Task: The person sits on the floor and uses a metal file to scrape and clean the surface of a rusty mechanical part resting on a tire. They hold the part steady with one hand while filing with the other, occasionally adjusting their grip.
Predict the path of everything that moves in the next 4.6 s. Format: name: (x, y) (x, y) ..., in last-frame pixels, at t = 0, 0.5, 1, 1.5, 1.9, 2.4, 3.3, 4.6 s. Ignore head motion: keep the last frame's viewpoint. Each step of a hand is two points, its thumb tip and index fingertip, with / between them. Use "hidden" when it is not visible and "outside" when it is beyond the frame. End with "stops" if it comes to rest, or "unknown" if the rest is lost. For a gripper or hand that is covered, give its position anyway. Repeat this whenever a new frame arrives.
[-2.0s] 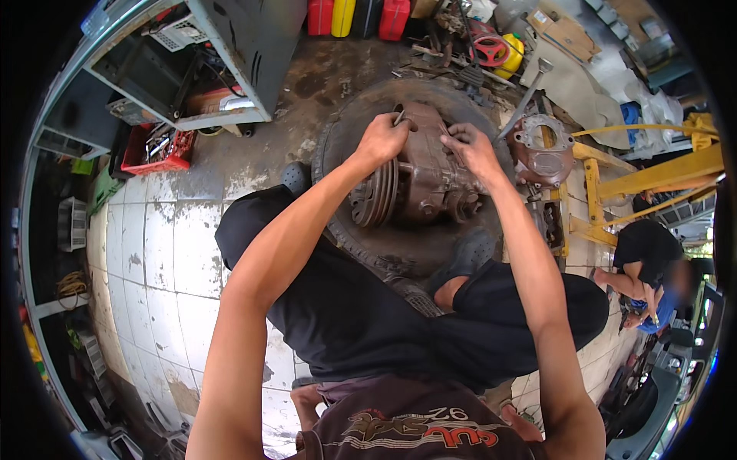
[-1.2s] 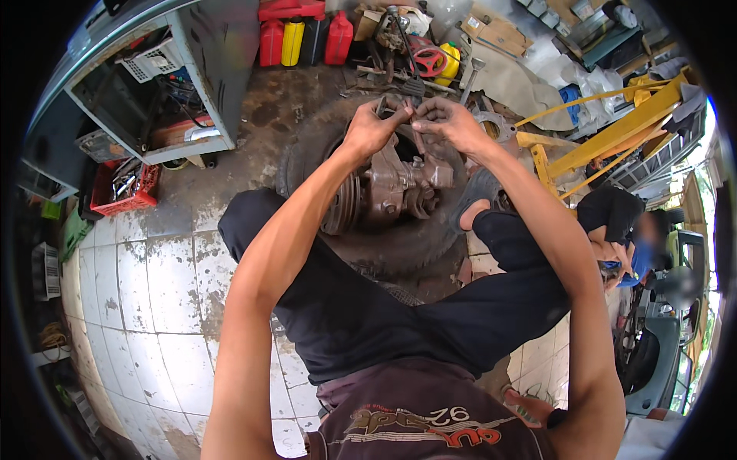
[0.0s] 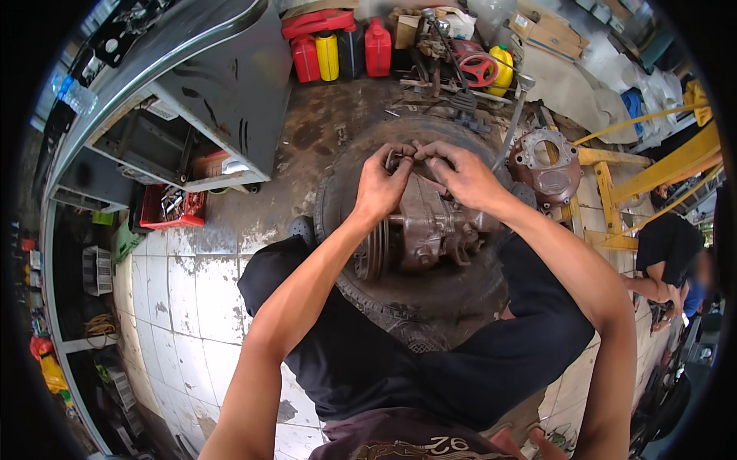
slim metal file: (390, 160) (389, 160) (409, 173) (421, 173) (377, 153) (402, 203) (425, 152) (441, 130)
brown-grey sandpaper sheet: (424, 175) (425, 170) (430, 183) (431, 189) (411, 161) (406, 159) stops
left hand: (410, 160)/(410, 154) (417, 167)/(408, 161) (427, 188)/(418, 163) (427, 189)/(424, 171) (406, 152)/(408, 143) (395, 150)/(397, 142) (400, 170)/(393, 157) (394, 144)/(405, 143)
right hand: (433, 163)/(425, 154) (443, 159)/(437, 148) (419, 183)/(418, 160) (421, 182)/(425, 166) (419, 195)/(414, 187) (416, 226)/(414, 218) (423, 169)/(432, 182) (424, 148)/(427, 151)

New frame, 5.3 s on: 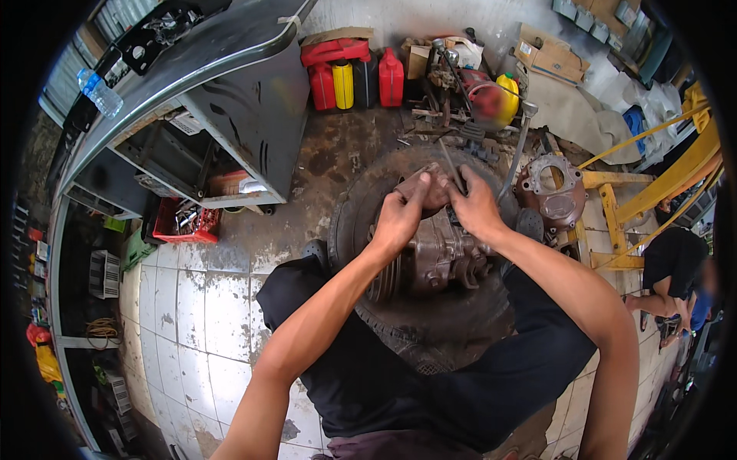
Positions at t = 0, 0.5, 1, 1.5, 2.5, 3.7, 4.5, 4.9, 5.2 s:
slim metal file: (453, 168) (442, 164) (439, 195) (413, 227) (407, 219) (405, 221) (407, 213) stops
brown-grey sandpaper sheet: (424, 187) (415, 181) (431, 217) (429, 222) (425, 221) (428, 221) (429, 218) stops
left hand: (428, 178)/(436, 187) (404, 168)/(420, 163) (423, 238)/(414, 212) (423, 240)/(405, 220) (417, 241)/(406, 226) (417, 236)/(404, 225) (413, 235)/(405, 227) (432, 225)/(401, 211) (433, 223)/(393, 211)
right hand: (444, 179)/(453, 178) (433, 177)/(440, 169) (445, 205)/(447, 200) (445, 227)/(450, 220) stops

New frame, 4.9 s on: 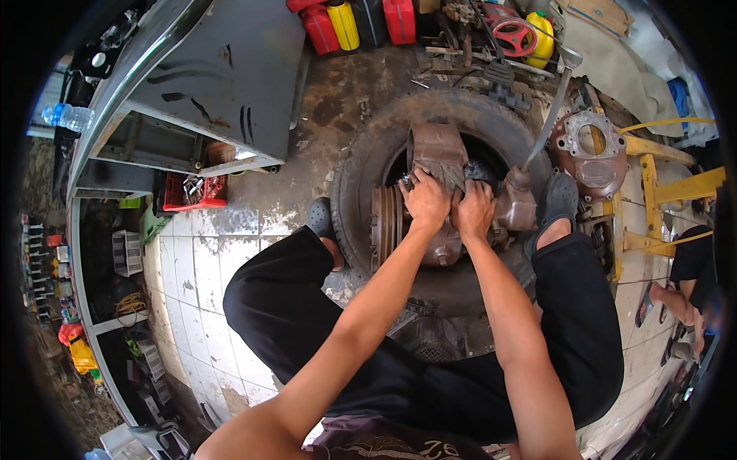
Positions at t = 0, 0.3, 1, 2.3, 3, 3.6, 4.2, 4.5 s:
slim metal file: (426, 171) (422, 171) (432, 188) (428, 170) (432, 192) (433, 190) (426, 190) (426, 191)
left hand: (451, 187)/(415, 169) (453, 184)/(407, 169) (451, 193)/(420, 178) (447, 194)/(421, 176) (452, 201)/(423, 179) (450, 201)/(425, 179) (444, 202)/(422, 179) (447, 207)/(425, 185)

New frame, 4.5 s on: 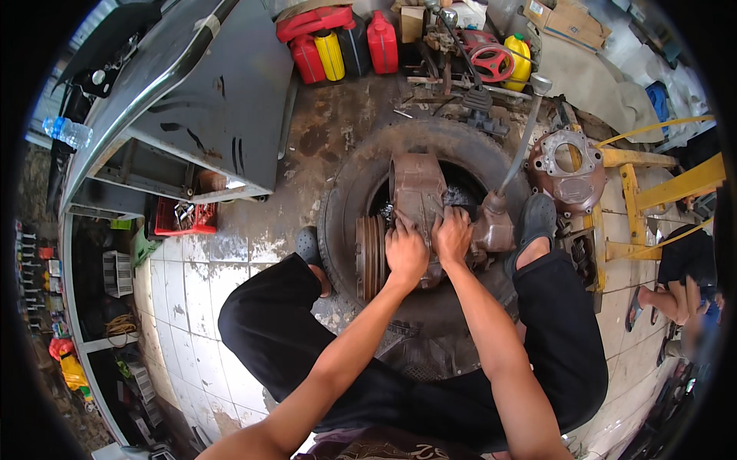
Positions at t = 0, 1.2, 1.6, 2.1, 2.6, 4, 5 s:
slim metal file: (404, 219) (408, 222) (396, 204) (407, 219) (410, 218) (407, 198) (399, 204)
left hand: (424, 233)/(403, 213) (421, 231)/(403, 213) (421, 220)/(399, 206) (422, 230)/(400, 212) (421, 228)/(401, 212) (421, 217)/(398, 197) (406, 224)/(397, 208)

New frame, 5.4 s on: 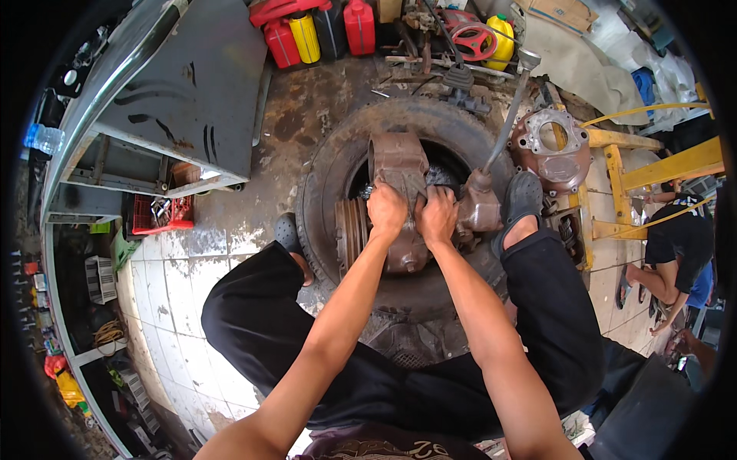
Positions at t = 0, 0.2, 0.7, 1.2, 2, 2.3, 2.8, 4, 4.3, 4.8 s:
slim metal file: (382, 182) (394, 191) (390, 194) (388, 176) (386, 178) (390, 178) (390, 186) (390, 180) (386, 182) (382, 182)
left hand: (402, 188)/(379, 184) (420, 197)/(383, 180) (399, 201)/(389, 200) (417, 195)/(379, 179) (417, 194)/(382, 176) (419, 198)/(388, 178) (405, 200)/(389, 185) (408, 197)/(393, 184) (400, 195)/(385, 178) (398, 197)/(392, 202)

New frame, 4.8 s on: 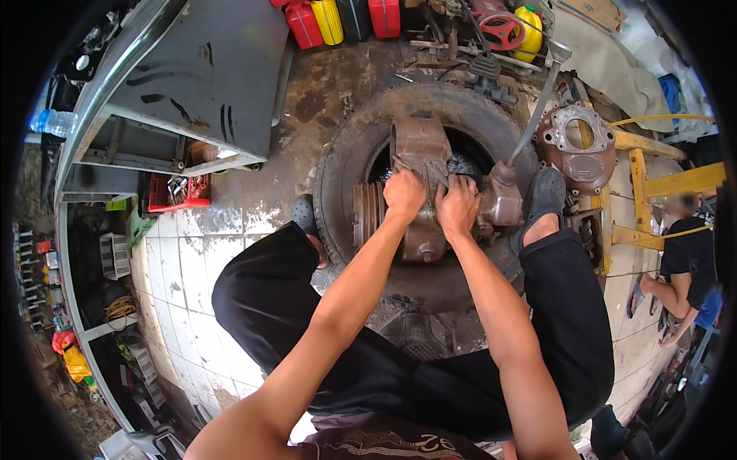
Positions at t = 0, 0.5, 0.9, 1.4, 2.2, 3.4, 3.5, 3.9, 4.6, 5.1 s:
slim metal file: (403, 168) (404, 164) (419, 178) (409, 169) (410, 173) (402, 159) (409, 168) stops
left hand: (419, 184)/(413, 188) (423, 178)/(412, 183) (431, 186)/(406, 163) (441, 185)/(403, 169) (442, 182)/(409, 175) (415, 173)/(406, 171) (420, 177)/(411, 175) (435, 189)/(411, 179) (437, 186)/(417, 185) (431, 181)/(411, 178)

